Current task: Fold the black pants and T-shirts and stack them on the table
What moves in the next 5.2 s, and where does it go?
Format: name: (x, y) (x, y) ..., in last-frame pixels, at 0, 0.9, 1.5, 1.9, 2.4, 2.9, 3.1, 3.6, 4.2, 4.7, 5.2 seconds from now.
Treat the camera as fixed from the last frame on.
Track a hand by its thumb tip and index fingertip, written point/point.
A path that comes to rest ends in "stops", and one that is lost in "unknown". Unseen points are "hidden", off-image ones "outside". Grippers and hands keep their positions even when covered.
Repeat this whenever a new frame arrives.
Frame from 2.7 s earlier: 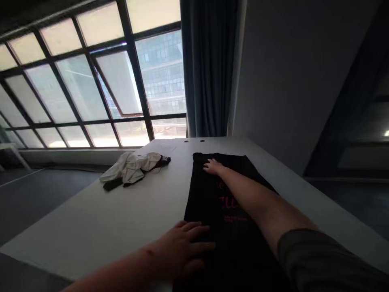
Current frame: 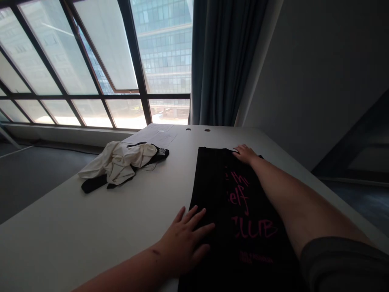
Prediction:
black T-shirt with pink lettering: (238, 211) (238, 211) (232, 215) (231, 213) (227, 214) (233, 219) (233, 219) (233, 219) (262, 241) (263, 231) (251, 234)
left hand: (207, 251)/(215, 227) (202, 251)/(216, 235) outside outside outside outside outside outside outside outside outside
right hand: (232, 152)/(233, 148) (246, 169)/(242, 166) (214, 167)/(215, 161) (214, 162)/(212, 155) (204, 148)/(206, 146) (217, 164)/(218, 159) (217, 165)/(216, 159) (274, 188)/(269, 178) (291, 180)/(276, 179) (290, 174)/(280, 175) (257, 155)/(255, 154)

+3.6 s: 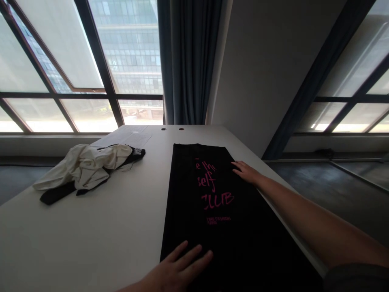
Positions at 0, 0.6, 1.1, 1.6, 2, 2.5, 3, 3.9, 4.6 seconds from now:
black T-shirt with pink lettering: (213, 203) (221, 204) (221, 197) (214, 201) (204, 203) (199, 203) (204, 214) (216, 242) (222, 262)
left hand: outside/(219, 291) (269, 285)/(275, 273) (313, 280)/(316, 274) outside/(287, 288) outside outside outside outside outside
right hand: (233, 169)/(230, 162) (241, 160)/(233, 161) (241, 156)/(235, 158) (220, 145)/(218, 144) (195, 152)/(195, 147) (197, 160)/(195, 158) (207, 184)/(201, 177) outside outside

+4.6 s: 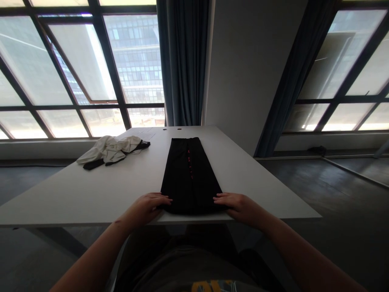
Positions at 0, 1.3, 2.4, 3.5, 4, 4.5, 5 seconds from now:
black T-shirt with pink lettering: (190, 174) (189, 170) (188, 169) (189, 176) (190, 170) stops
left hand: (159, 209)/(172, 206) (175, 174)/(175, 170) (169, 180)/(172, 171) (176, 146)/(176, 144) (176, 143)/(176, 140) (170, 152)/(170, 142) (169, 156)/(172, 159)
right hand: (229, 209)/(212, 204) (203, 174)/(199, 168) (206, 180)/(206, 170) (198, 147)/(197, 145) (198, 143)/(197, 139) (204, 149)/(207, 134) (210, 153)/(201, 155)

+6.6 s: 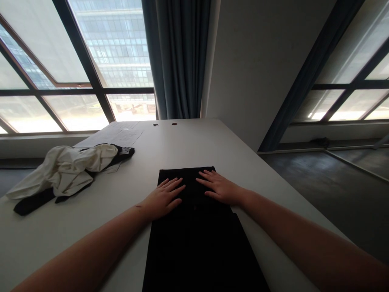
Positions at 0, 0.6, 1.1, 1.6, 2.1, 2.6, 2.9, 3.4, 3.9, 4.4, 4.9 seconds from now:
black T-shirt with pink lettering: (194, 223) (194, 223) (193, 219) (197, 235) (195, 221) (194, 220) (193, 215) stops
left hand: (180, 198)/(186, 185) (184, 290)/(178, 280) (157, 270)/(172, 268) (147, 282)/(152, 277) (160, 194)/(163, 193) (159, 194)/(161, 192) (199, 234)/(199, 207) (175, 210)/(173, 190) (185, 240)/(197, 215) (175, 207)/(174, 189) (166, 190)/(170, 189)
right hand: (205, 193)/(197, 179) (216, 284)/(213, 264) (245, 252)/(219, 248) (262, 270)/(253, 276) (221, 191)/(220, 192) (223, 191)/(220, 187) (206, 226)/(192, 206) (205, 215)/(205, 191) (210, 206)/(210, 186) (211, 206)/(209, 185) (219, 191)/(216, 188)

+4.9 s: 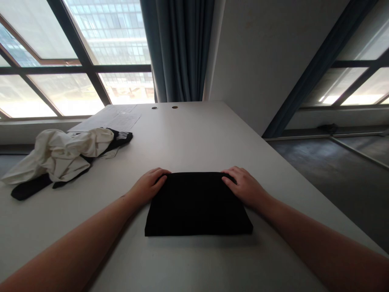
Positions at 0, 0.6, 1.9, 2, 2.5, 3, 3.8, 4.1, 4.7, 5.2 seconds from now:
black T-shirt with pink lettering: (198, 203) (198, 204) (210, 202) (207, 204) (211, 197) (247, 164) (247, 144) (239, 130) (236, 126) (239, 126)
left hand: (166, 176)/(171, 175) (163, 174)/(166, 178) (166, 176)/(168, 180) (167, 176)/(168, 180) (167, 175)/(169, 180) (168, 178)/(170, 183) (170, 181)/(170, 183) stops
right hand: (223, 177)/(220, 174) (229, 177)/(225, 169) (249, 191)/(225, 175) (253, 195)/(225, 177) (234, 182)/(234, 179) (269, 160)/(271, 156) (257, 158)/(259, 150) (247, 140)/(250, 134) (249, 133)/(247, 131) (229, 144)/(238, 136)

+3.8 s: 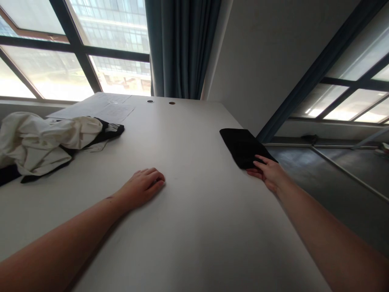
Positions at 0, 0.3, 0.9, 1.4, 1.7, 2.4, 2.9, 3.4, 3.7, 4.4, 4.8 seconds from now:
black T-shirt with pink lettering: (244, 148) (237, 133) (234, 128) stops
white T-shirt: (40, 141) (40, 141) (40, 141) (40, 141) (40, 141) (29, 141) (24, 141) (40, 140) (57, 149) (87, 152) (124, 169)
left hand: (163, 182)/(163, 183) (163, 182)/(163, 183) (162, 183)/(163, 183) (162, 184)/(164, 184) (113, 151)/(112, 141) (74, 145)/(45, 133) (82, 144)/(64, 122) (127, 154)/(133, 134) (123, 149)/(123, 134) (86, 140)/(83, 144) (165, 200)/(169, 201)
right hand: (251, 163)/(254, 154) (243, 143)/(246, 138) (245, 136)/(243, 134) (225, 145)/(234, 138) (216, 157)/(218, 149) (212, 160)/(211, 151) stops

